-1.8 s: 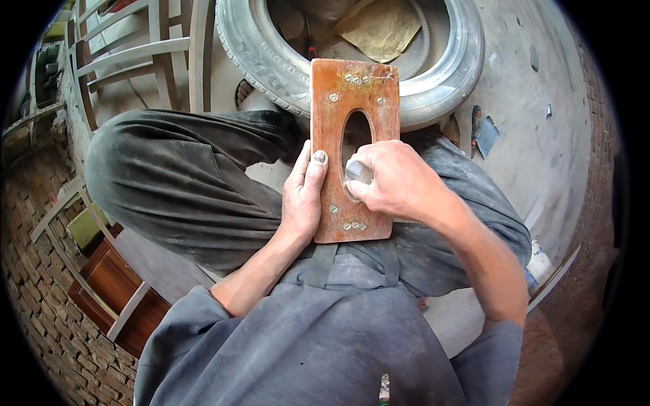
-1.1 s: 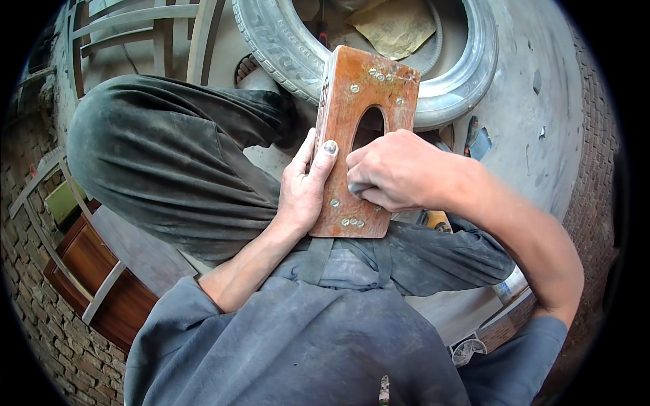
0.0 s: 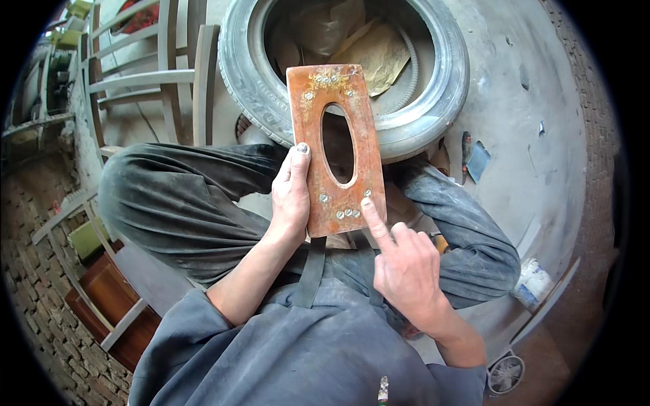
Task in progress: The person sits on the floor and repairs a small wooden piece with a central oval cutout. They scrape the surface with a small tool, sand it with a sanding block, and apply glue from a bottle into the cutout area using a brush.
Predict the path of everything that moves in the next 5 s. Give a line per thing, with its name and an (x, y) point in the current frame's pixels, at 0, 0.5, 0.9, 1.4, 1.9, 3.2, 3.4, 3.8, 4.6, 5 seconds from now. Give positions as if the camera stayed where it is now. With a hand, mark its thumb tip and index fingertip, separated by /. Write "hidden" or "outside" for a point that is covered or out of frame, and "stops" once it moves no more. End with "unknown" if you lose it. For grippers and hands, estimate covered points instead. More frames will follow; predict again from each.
wooden tissue box with oval cutout: (337, 150) (330, 139) (334, 133) (334, 123) (338, 118) (295, 119) (297, 113) (280, 128) (290, 114) (288, 113)
folded blue sandpaper: (365, 217) (388, 211) (406, 206) hidden hidden (375, 219) (375, 219) (375, 219) (375, 219) hidden
orange-handled scraper blade: hidden hidden (344, 214) (344, 214) hidden (425, 174) (378, 124) (366, 121) (423, 182) (380, 164)
left hand: (303, 147)/(320, 148) (295, 131)/(314, 140) (300, 119)/(316, 132) (299, 108)/(304, 124) (306, 107)/(313, 117) (276, 138)/(270, 130) (285, 134)/(266, 134) (312, 120)/(290, 80) (293, 97)/(309, 80) (294, 96)/(304, 81)
right hand: (388, 249)/(367, 200) (373, 228)/(349, 177) (408, 210)/(409, 172) (363, 209)/(362, 207) (333, 191)/(341, 173) (403, 183)/(410, 173) (350, 147)/(376, 124) (341, 137)/(362, 124) (413, 181)/(406, 165) (373, 186)/(373, 148)

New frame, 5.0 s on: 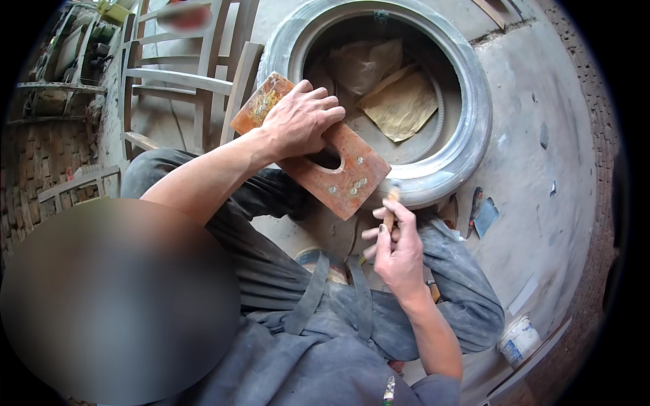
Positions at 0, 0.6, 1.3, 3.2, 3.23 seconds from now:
wooden tissue box with oval cutout: (313, 148) (312, 148) (312, 149) (321, 162) (321, 162)
orange-handled scraper blade: (390, 211) (361, 196) (362, 192) (369, 199) (369, 199)
right hand: (379, 232)/(386, 197) (368, 221)/(357, 187) (371, 217)/(352, 182) (367, 219)/(369, 184) (368, 220)/(369, 186)

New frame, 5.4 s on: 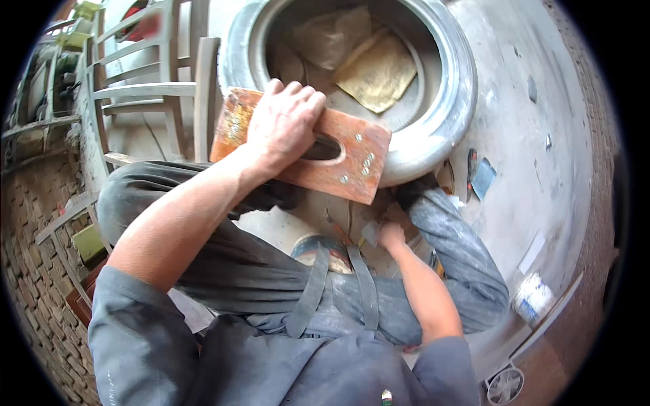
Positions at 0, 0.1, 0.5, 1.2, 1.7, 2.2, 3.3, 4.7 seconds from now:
folded blue sandpaper: (371, 233) (369, 227) (409, 191) (386, 151) (369, 160) (374, 176) (347, 186) (338, 183)
right hand: (374, 223)/(380, 221) (373, 224)/(378, 221) (412, 197)/(422, 178) (406, 169)/(405, 153) (374, 177)/(362, 141) (383, 192)/(382, 136) (356, 198)/(348, 158) (346, 195)/(345, 156)

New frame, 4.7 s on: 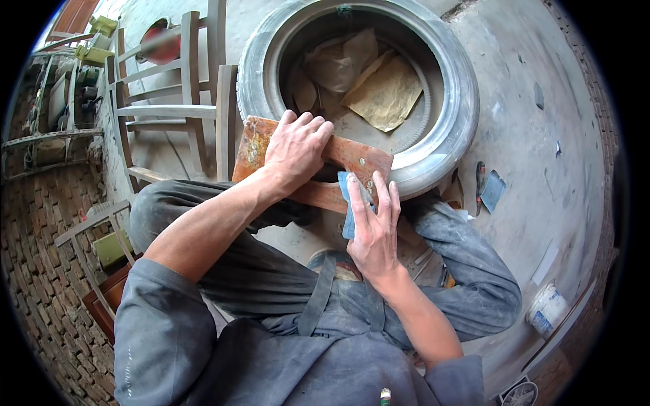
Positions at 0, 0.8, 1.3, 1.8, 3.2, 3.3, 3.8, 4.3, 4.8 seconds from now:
folded blue sandpaper: (349, 204) (350, 203) (348, 205) (347, 208) (347, 203) (347, 205) (348, 202) (349, 198) (365, 252)
right hand: (357, 215)/(355, 181) (358, 212)/(356, 177) (356, 211)/(356, 177) (354, 213)/(354, 179) (354, 212)/(356, 178) (353, 212)/(356, 178) (354, 213)/(357, 179) (355, 208)/(355, 173) (365, 263)/(365, 239)

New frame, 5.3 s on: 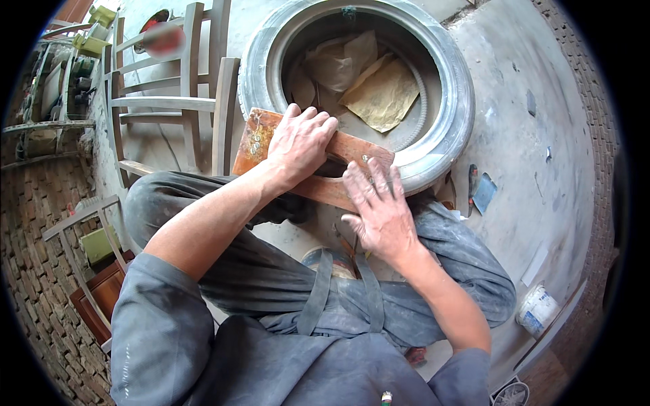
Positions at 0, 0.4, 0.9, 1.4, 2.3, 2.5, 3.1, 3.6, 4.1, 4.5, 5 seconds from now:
wooden tissue box with oval cutout: (313, 159) (313, 159) (313, 160) (357, 160) (310, 187) (309, 191) (341, 177) (362, 168) stops
orange-handled scraper blade: (345, 246) (345, 246) (345, 246) hidden hidden hidden hidden (485, 274) (502, 254) (518, 233) (540, 196)
white glue bottle: hidden hidden hidden hidden (444, 211) (444, 211) (444, 211) (444, 211) (459, 204) (475, 196) (499, 183)
left hand: (319, 142)/(329, 130) (317, 143)/(327, 129) (320, 138)/(324, 129) (346, 136)/(344, 129) (332, 140)/(339, 114) (331, 133)/(335, 109) (326, 122)/(325, 99) (359, 111)/(359, 94) (370, 105)/(374, 91) (345, 114)/(345, 98) (470, 151)/(484, 125)
right hand: (344, 220)/(346, 174) (346, 211)/(352, 166) (498, 237)/(498, 235) (458, 252)/(458, 249) (365, 244)/(370, 237) (361, 256)/(366, 247) (346, 257)/(348, 249) (431, 255)/(430, 251) (444, 217)/(450, 221) (443, 218)/(451, 220) (494, 189)/(503, 186)

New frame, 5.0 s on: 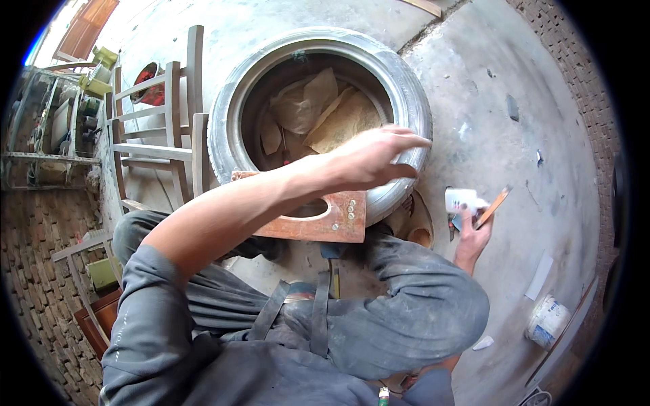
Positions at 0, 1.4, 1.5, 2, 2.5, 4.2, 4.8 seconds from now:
orange-handled scraper blade: (492, 208) (472, 214) (472, 216) (469, 217) (469, 220) (392, 212) (391, 212)
white glue bottle: (463, 201) (428, 164) (427, 165) (426, 168) (423, 162) (260, 125) (261, 124)
left hand: (408, 176)/(424, 144) (425, 167)/(423, 163) (424, 168)/(423, 163) (423, 170)/(422, 165) (422, 166)/(417, 161) (264, 131)/(256, 120) (263, 131)/(257, 120)
right hand: (463, 207)/(474, 203) (471, 200)/(468, 196) (471, 202)/(467, 197) (467, 202)/(463, 197) (470, 206)/(463, 202) (379, 212)/(369, 210) (379, 211)/(369, 209)

